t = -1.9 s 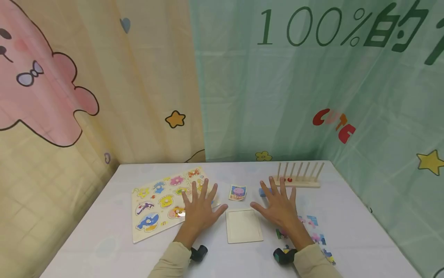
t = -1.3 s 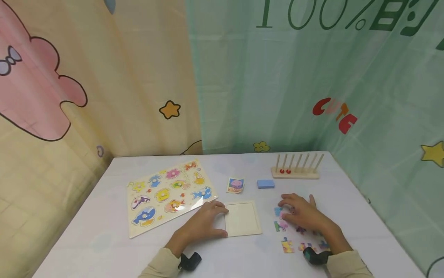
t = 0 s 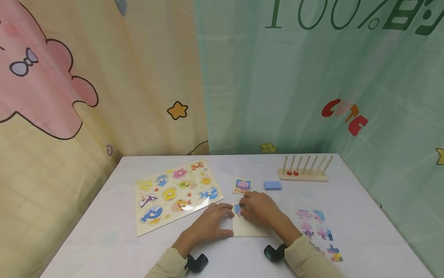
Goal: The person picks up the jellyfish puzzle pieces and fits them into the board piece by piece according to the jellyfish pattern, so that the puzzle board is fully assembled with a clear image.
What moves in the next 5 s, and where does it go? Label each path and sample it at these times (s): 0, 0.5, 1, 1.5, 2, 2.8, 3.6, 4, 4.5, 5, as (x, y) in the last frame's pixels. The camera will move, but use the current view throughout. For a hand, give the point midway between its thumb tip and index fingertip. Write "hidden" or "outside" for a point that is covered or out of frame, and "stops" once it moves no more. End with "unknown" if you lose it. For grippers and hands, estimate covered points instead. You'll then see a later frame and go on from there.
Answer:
pink jellyfish head puzzle piece: (304, 215) (304, 215) (304, 215) (304, 215) (305, 216) (303, 215) (251, 207) (247, 208) stops
right hand: (239, 210) (238, 212) (238, 211) (250, 208) (304, 220) (306, 217) (255, 209) (251, 211) (248, 211) (253, 210)

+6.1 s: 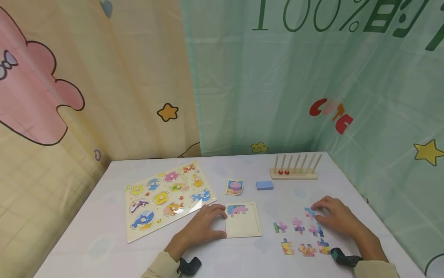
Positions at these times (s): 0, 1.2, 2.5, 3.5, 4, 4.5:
blue top-right corner puzzle piece: (311, 212) (251, 208) stops
green and pink seaweed puzzle piece: (280, 227) (280, 227) (280, 227) (280, 227) (262, 221) (233, 217)
right hand: (314, 216) (254, 211) (274, 221) (281, 231) (262, 222) (235, 221)

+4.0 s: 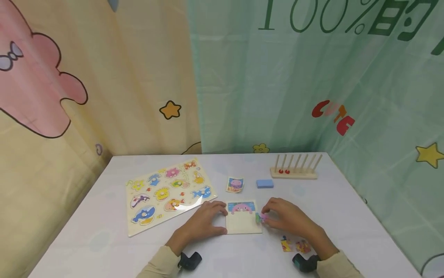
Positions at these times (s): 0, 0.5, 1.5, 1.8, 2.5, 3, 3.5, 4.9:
green and pink seaweed puzzle piece: (262, 219) (233, 214) stops
pink and purple center puzzle piece: (297, 223) (297, 223) (297, 223) (297, 223) (298, 224) (298, 224) (293, 221) (243, 214)
right hand: (262, 220) (235, 218) (233, 221) (235, 222) (299, 227) (299, 228) (295, 225) (242, 217)

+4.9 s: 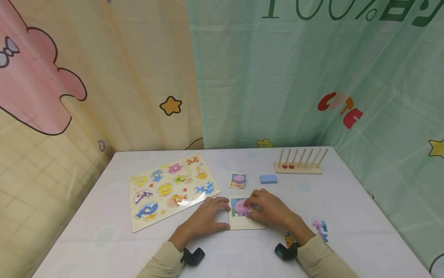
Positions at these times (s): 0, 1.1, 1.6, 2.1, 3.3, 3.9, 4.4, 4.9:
pink and dark blue edge puzzle piece: (320, 225) (320, 225) (319, 225) (319, 223) (255, 211) stops
right hand: (245, 213) (250, 210) (316, 225) (322, 226) (256, 213) (254, 213) (252, 214) (274, 227)

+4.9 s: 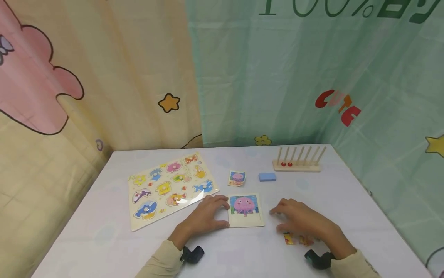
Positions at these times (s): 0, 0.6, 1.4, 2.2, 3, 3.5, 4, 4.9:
yellow corner puzzle piece: (289, 239) (287, 236) (246, 218) (235, 218) stops
right hand: (273, 224) (289, 240) (249, 220) (236, 218) (237, 220) (267, 217) (306, 241) (305, 243)

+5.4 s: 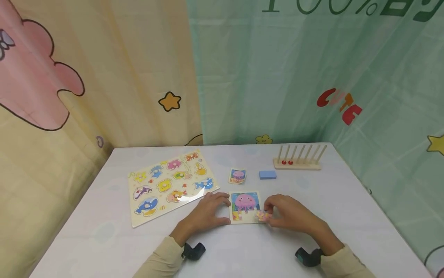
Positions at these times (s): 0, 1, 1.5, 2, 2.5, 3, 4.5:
orange and pink tentacle puzzle piece: (262, 217) (243, 216) stops
right hand: (267, 219) (241, 219) (243, 219) (244, 220) (244, 216) (307, 222) (320, 233)

